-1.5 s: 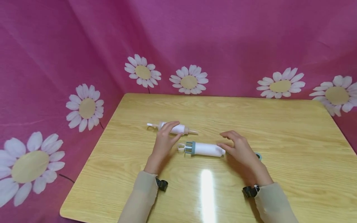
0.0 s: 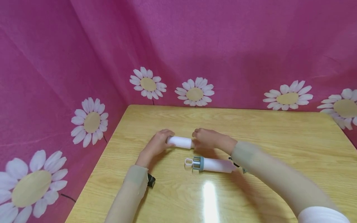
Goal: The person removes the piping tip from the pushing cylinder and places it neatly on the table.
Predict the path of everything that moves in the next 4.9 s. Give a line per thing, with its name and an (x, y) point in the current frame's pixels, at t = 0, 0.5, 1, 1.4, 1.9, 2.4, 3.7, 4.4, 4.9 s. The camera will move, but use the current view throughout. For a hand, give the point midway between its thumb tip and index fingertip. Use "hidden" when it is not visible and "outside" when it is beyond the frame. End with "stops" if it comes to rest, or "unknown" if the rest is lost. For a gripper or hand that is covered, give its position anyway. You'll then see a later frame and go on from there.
white piping cylinder with beige plunger end: (178, 142) (179, 143) (180, 137) (183, 136) (190, 142) (201, 150) (220, 168) stops
beige screw ring: hidden hidden (196, 138) (201, 137) (210, 143) (223, 151) (243, 170) stops
beige piping tip: hidden hidden hidden (208, 137) (219, 143) (233, 152) (253, 171) stops
left hand: (178, 139) (178, 142) (178, 137) (181, 136) (188, 141) (198, 149) (214, 166) stops
right hand: (197, 142) (197, 144) (198, 139) (202, 138) (210, 142) (223, 150) (241, 166) (240, 168) (243, 167)

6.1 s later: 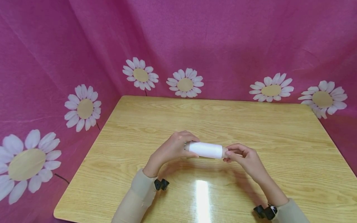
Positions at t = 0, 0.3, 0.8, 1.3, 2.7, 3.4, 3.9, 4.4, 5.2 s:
white piping cylinder with beige plunger end: (204, 150) (203, 150) (203, 150) (203, 150) (202, 150) (201, 150) (202, 159) (203, 164) (203, 166)
left hand: (200, 149) (200, 149) (199, 149) (199, 149) (199, 150) (197, 150) (199, 158) (199, 163) (199, 165)

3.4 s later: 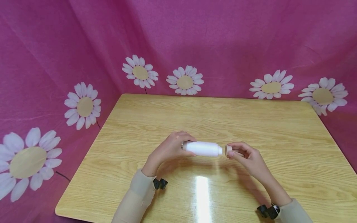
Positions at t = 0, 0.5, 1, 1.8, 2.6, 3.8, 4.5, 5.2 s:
white piping cylinder with beige plunger end: (201, 148) (202, 157) (203, 162) (202, 164) stops
beige screw ring: (229, 150) (230, 150) (229, 151) (229, 151) (229, 151) (219, 151) (216, 151) (213, 149)
beige piping tip: (238, 154) hidden hidden hidden hidden hidden hidden (220, 152)
left hand: (197, 148) (199, 155) (199, 161) (199, 163) (199, 163) (215, 150) (216, 151) (213, 149)
right hand: (229, 148) (231, 147) (230, 148) (230, 149) (229, 149) (221, 149) (218, 149) (221, 151)

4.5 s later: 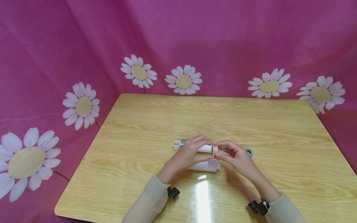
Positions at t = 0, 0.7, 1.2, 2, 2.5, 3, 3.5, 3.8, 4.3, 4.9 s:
beige screw ring: (215, 150) (211, 148) (212, 149) (215, 150) (214, 149) (215, 148) (217, 149) (220, 150) (231, 152) (244, 158)
beige piping tip: hidden (219, 151) (219, 150) (211, 150) (208, 150) (209, 150) (211, 149) (213, 149) (220, 153) (228, 157)
left hand: (214, 150) (211, 147) (212, 149) (213, 149) (213, 149) (213, 148) (211, 149) (212, 149) (218, 153) (226, 156)
right hand: (217, 148) (219, 150) (221, 150) (219, 148) (219, 147) (217, 148) (219, 148) (222, 148) (233, 151) (245, 156)

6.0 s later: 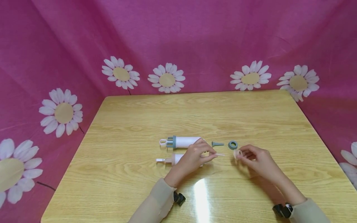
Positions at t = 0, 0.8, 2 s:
beige piping tip: (219, 155) (222, 159) (224, 161)
right hand: (237, 153) (234, 158) (235, 160)

